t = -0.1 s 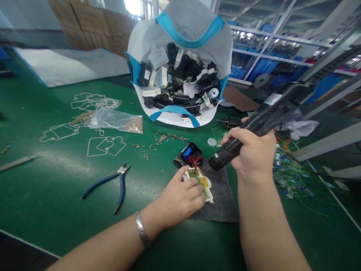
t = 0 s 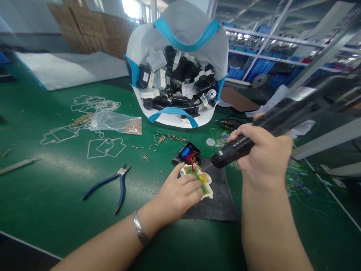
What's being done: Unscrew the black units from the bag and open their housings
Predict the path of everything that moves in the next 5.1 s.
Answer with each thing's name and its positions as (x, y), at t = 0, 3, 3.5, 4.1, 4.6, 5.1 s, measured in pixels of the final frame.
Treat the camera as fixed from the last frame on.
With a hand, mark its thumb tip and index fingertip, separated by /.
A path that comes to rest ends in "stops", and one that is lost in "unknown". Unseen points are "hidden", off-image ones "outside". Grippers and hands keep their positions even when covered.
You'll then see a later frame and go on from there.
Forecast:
black electric screwdriver: (282, 117) hidden hidden hidden outside (327, 142)
black unit with white cover: (193, 167) (74, 142) stops
black unit with white cover: hidden (189, 112) (186, 106) (208, 183) (210, 184) (211, 186)
left hand: (199, 193)/(203, 194) (190, 122)/(185, 110) (189, 109)/(182, 108) (198, 192)/(199, 176) (199, 192)/(201, 174) (204, 214)/(204, 174)

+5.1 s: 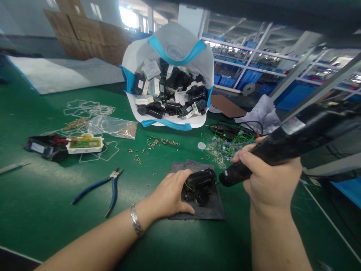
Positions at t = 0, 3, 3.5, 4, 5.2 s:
black electric screwdriver: (282, 143) hidden hidden (227, 137) (307, 199)
black unit with white cover: (200, 186) (192, 180) (195, 180) (199, 180) (200, 184)
thin green seal wire: (190, 187) (189, 180) (192, 179) (195, 179) (195, 182)
left hand: (192, 213)/(193, 175) (194, 188)/(195, 175) unknown

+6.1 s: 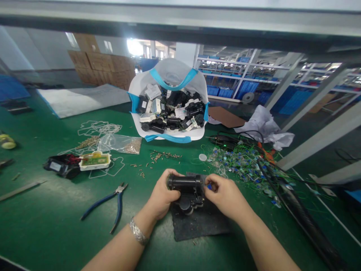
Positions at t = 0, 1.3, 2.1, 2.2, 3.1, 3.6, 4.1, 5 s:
black unit with white cover: (187, 191) (199, 195) (199, 199) (198, 199) (195, 195) (190, 194) (191, 195) (194, 186)
thin green seal wire: (189, 183) (188, 190) (182, 188) (182, 188) (177, 184) hidden hidden hidden
left hand: (179, 195)/(177, 176) (185, 186)/(185, 186) (180, 186)/(183, 190) (179, 182)/(181, 186) (181, 172)/(176, 176) (177, 176)/(177, 177) (162, 161)/(160, 162) (193, 184)/(190, 177)
right hand: (208, 187)/(208, 187) (205, 191)/(200, 179) (201, 188)/(195, 181) (201, 188)/(195, 180) (198, 189)/(197, 180) (191, 195)/(195, 180) (190, 193)/(196, 185) (204, 184)/(199, 168)

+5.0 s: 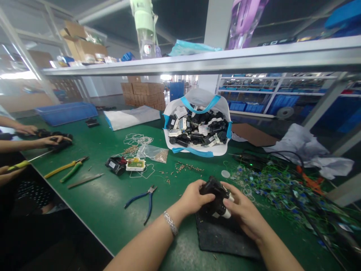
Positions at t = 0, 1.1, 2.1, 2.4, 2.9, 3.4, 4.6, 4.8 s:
black unit with white cover: (215, 199) (209, 199) hidden hidden hidden (203, 192) stops
thin white gasket: hidden hidden hidden hidden hidden (222, 216) (209, 200) (204, 205)
left hand: (214, 197)/(212, 190) (198, 185)/(201, 188) unknown

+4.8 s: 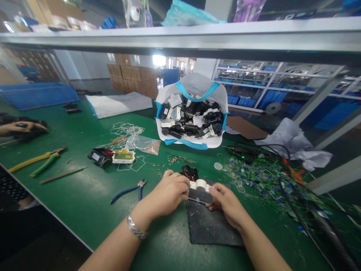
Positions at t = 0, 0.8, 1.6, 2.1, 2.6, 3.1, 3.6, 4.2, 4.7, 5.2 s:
black electric screwdriver: (327, 226) (327, 226) (327, 226) (327, 226) (348, 225) outside (280, 180) (266, 176) (268, 176) (270, 176)
black unit with white cover: (197, 185) (197, 183) (204, 185) (209, 190) (208, 194) (206, 199) stops
thin white gasket: (197, 199) (195, 192) (137, 140) hidden hidden hidden hidden hidden hidden hidden
left hand: (188, 196)/(186, 199) (185, 181)/(184, 187) (143, 145)/(144, 145) (200, 201)/(201, 188) (214, 214)/(213, 214) (211, 223)/(214, 220) (211, 221)/(214, 219) stops
right hand: (208, 187)/(210, 194) (209, 191)/(209, 190) (218, 196)/(215, 187) (253, 202)/(242, 193) unknown

